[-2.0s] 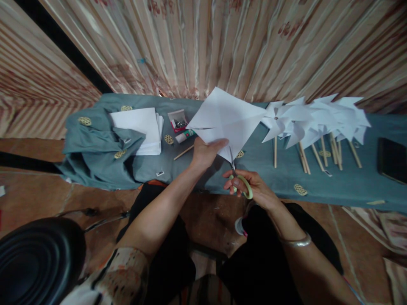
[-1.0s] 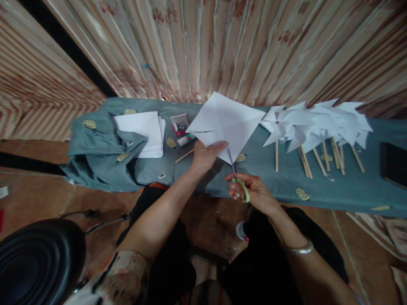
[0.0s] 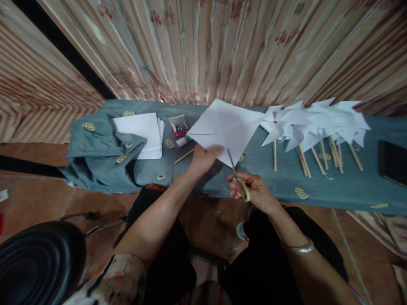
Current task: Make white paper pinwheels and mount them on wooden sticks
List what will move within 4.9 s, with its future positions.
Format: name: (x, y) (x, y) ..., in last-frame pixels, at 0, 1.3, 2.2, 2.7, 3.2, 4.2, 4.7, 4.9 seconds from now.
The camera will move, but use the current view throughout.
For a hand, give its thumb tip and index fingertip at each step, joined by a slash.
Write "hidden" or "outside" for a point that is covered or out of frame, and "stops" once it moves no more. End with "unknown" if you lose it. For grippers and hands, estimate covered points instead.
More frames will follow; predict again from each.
white paper square with diagonal slits: (225, 130) (231, 136) (233, 138) (233, 139) (232, 138) (230, 136) (241, 154) (252, 137)
scissors with light green handles: (236, 176) (240, 174) (240, 174) (240, 174) (240, 174) (289, 153) (279, 156) (287, 150)
left hand: (224, 148)/(218, 144) (230, 155)/(226, 149) (232, 157)/(228, 152) (232, 157)/(228, 153) (232, 157)/(228, 153) (225, 154)/(221, 141) (229, 161)/(227, 160) (231, 145)/(232, 147)
right hand: (228, 184)/(227, 183) (229, 181)/(228, 181) (229, 182)/(232, 183) (228, 182)/(231, 183) (228, 181)/(233, 184) (279, 155)/(270, 156) (261, 162)/(266, 157) (266, 155)/(271, 151)

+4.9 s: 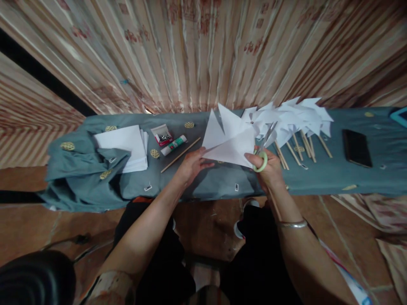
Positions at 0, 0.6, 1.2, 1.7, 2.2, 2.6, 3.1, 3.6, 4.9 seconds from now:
white paper square with diagonal slits: (229, 141) (197, 143) (173, 119) (191, 121) (195, 120) (196, 121) (195, 121) (194, 123) (199, 125)
scissors with light green handles: (261, 149) (228, 155) (216, 168) (221, 173) stops
left hand: (209, 151)/(213, 152) (210, 161)/(202, 157) (191, 143)/(181, 131) (202, 145)/(198, 140) (203, 148)/(199, 145) (204, 148)/(199, 146) (206, 148)/(200, 144) (206, 147)/(201, 144) (209, 150)/(204, 146)
right hand: (244, 155)/(249, 151) (213, 160)/(217, 155) (207, 173)/(204, 172) (214, 184)/(210, 179) (213, 183)/(208, 181) (214, 181)/(209, 181) (214, 183)/(210, 182) stops

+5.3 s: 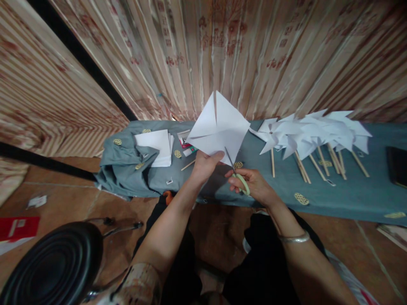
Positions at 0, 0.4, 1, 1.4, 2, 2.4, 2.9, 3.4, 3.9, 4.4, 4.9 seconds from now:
white paper square with diagonal slits: (218, 129) (222, 131) (225, 134) (226, 134) (227, 136) (227, 136) (226, 135) (225, 143) (244, 165) (239, 152) (221, 137)
scissors with light green handles: (235, 173) (236, 172) (237, 171) (238, 172) (238, 171) (238, 171) (237, 172) (279, 160) (275, 165) (265, 161) (244, 178)
left hand: (226, 153)/(221, 151) (228, 155)/(223, 153) (229, 159)/(225, 159) (231, 159)/(226, 160) (232, 161)/(227, 161) (232, 161)/(228, 162) (229, 159)/(224, 159) (223, 166)/(222, 159) (234, 179)/(229, 179) (248, 171)/(242, 164) (227, 154)/(219, 146)
right hand: (225, 180)/(226, 179) (226, 180)/(227, 179) (225, 180)/(231, 180) (225, 178)/(231, 181) (225, 176)/(233, 183) (225, 176)/(232, 182) (226, 178)/(229, 182) (265, 163)/(263, 163) (258, 171)/(261, 166) (247, 165)/(251, 159) (238, 181)/(232, 184)

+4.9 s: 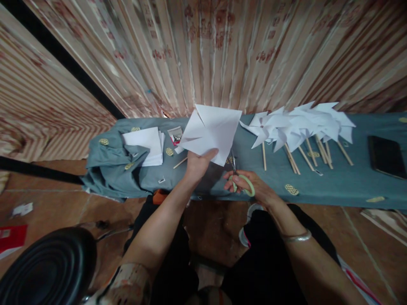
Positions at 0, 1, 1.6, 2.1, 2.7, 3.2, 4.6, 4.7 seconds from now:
white paper square with diagonal slits: (211, 133) (212, 132) (213, 132) (212, 133) (211, 132) (211, 133) (219, 141) (221, 142)
left hand: (218, 150)/(210, 142) (220, 150)/(209, 137) (220, 150)/(209, 139) (219, 150)/(210, 139) (218, 150)/(211, 140) (217, 152)/(213, 142) (224, 160)/(218, 155) (225, 161)/(219, 158)
right hand: (230, 176)/(225, 180) (223, 181)/(220, 186) (223, 181)/(220, 186) (222, 183)/(222, 187) stops

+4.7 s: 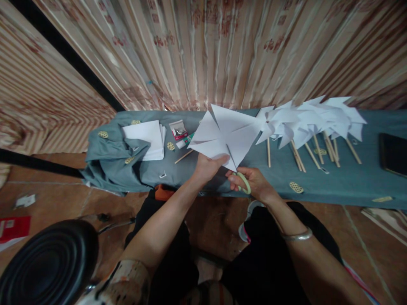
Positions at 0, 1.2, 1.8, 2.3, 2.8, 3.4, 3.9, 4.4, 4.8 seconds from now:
white paper square with diagonal slits: (225, 136) (226, 139) (226, 140) (226, 141) (212, 134) (225, 154) (223, 156) stops
scissors with light green handles: (238, 172) (239, 171) (239, 172) (239, 172) (242, 175) (262, 153) (257, 152) (253, 152) (246, 148)
green and white glue stick: (187, 140) (187, 140) (187, 140) (187, 140) (187, 140) (187, 140) (187, 140) (190, 138) (195, 137)
left hand: (229, 157)/(222, 154) (231, 159)/(224, 156) (231, 160)/(224, 156) (231, 159)/(224, 155) (220, 151)/(214, 143) (225, 163)/(223, 162) (207, 157)/(203, 166) (183, 149)/(182, 141) (191, 148)/(191, 143)
right hand: (225, 180)/(229, 182) (225, 179)/(235, 184) (225, 179)/(235, 183) (224, 178)/(234, 183) (233, 181)/(238, 177) (260, 160)/(267, 156) (258, 159)/(266, 156) (255, 158)/(259, 158) (241, 155)/(240, 153)

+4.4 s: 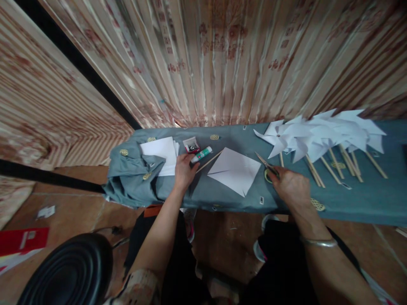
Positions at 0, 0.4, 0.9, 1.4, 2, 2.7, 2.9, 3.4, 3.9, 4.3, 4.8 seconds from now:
green and white glue stick: (203, 153) (210, 153) (250, 166) (253, 164) (264, 159) (249, 160) (247, 160) (242, 161) (240, 161) (240, 163) (241, 165)
white glue stick cap: (194, 159) (198, 161) (218, 176) (196, 160) stops
left hand: (196, 163)/(195, 155) (204, 163)/(205, 158) (223, 177)/(223, 170) (197, 165)/(198, 155) (238, 188)/(241, 176) (239, 194)/(240, 178) stops
right hand: (270, 172)/(273, 172) (255, 170)/(254, 167) (251, 163)/(250, 165) (257, 157)/(255, 163) (255, 157)/(256, 162) unknown

